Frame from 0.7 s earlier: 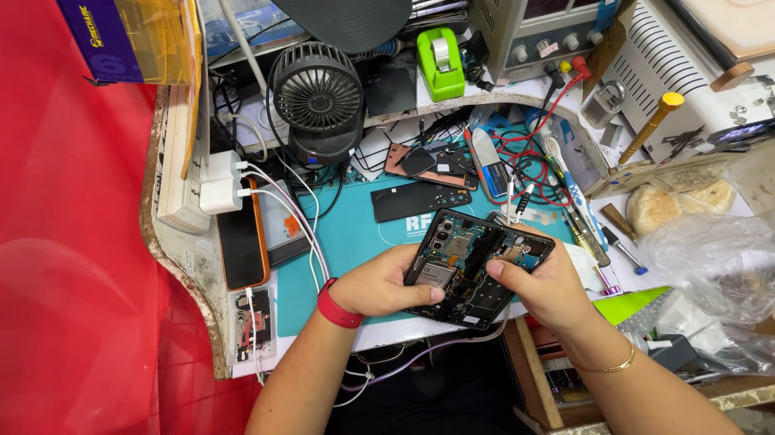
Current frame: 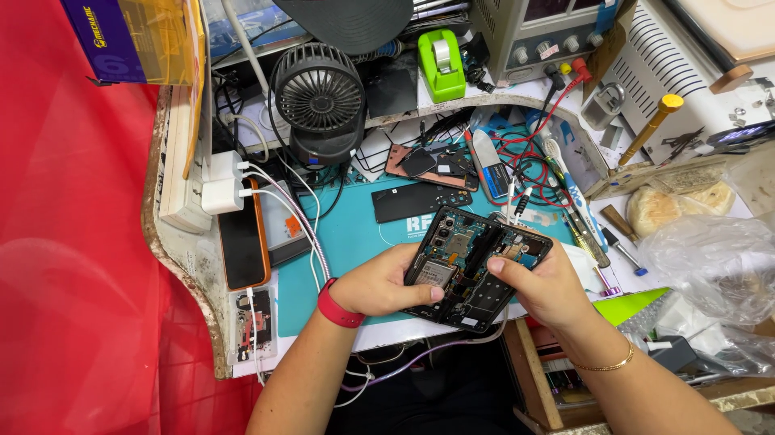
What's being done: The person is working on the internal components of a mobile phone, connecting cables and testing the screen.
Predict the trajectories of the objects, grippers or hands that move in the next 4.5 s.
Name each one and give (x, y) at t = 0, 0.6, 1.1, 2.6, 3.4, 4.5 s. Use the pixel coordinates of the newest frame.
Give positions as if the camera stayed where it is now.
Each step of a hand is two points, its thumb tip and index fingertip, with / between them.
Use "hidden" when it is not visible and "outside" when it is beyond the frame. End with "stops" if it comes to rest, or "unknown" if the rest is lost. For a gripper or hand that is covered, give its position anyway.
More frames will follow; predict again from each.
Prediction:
foldable phone with exposed internals: (476, 269) (439, 218) (437, 214) (382, 227) (413, 218) (436, 255)
white power cable with black-and-white connectors: (521, 207) (502, 324) (501, 321) (498, 230) (495, 320) (521, 241)
left hand: (444, 289)/(461, 267) (421, 247)/(425, 213) (418, 244)/(417, 206) (317, 224)/(418, 181) (367, 199)/(390, 193) (422, 208)/(420, 246)
right hand: (482, 254)/(478, 236) (470, 263)/(463, 256) (472, 258)/(468, 263) (471, 252)/(462, 241) (475, 251)/(455, 232) (495, 244)/(464, 215)

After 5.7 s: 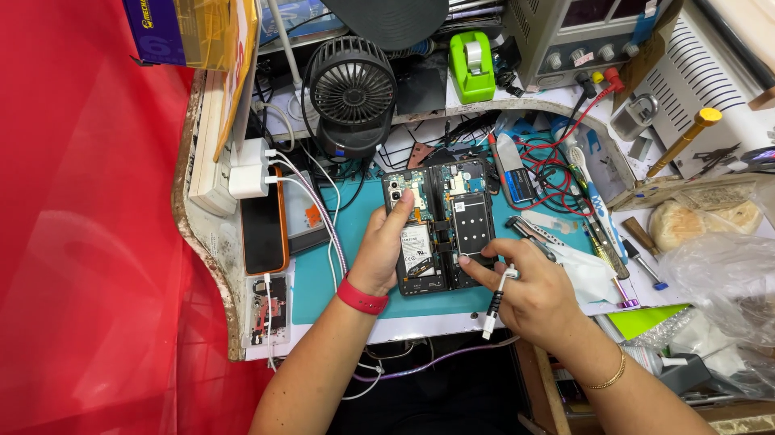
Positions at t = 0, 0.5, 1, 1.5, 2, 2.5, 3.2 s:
foldable phone with exposed internals: (440, 226) (446, 234) (464, 253) (451, 239) (471, 248) (478, 260) (478, 245)
white power cable with black-and-white connectors: (500, 290) (498, 294) (539, 269) (571, 227) (580, 233) (585, 246) (594, 237)
left hand: (417, 175)/(417, 212) (425, 184)/(433, 215) (457, 209)/(461, 231) (425, 207)/(431, 229) (462, 269)/(467, 244) (464, 283)/(478, 252) (457, 279)/(469, 250)
right hand: (501, 264)/(464, 263) (499, 266)/(463, 265) (528, 245)/(498, 222) (508, 252)/(503, 224) (519, 251)/(508, 252) (516, 254)/(507, 256) (532, 264)/(521, 259)

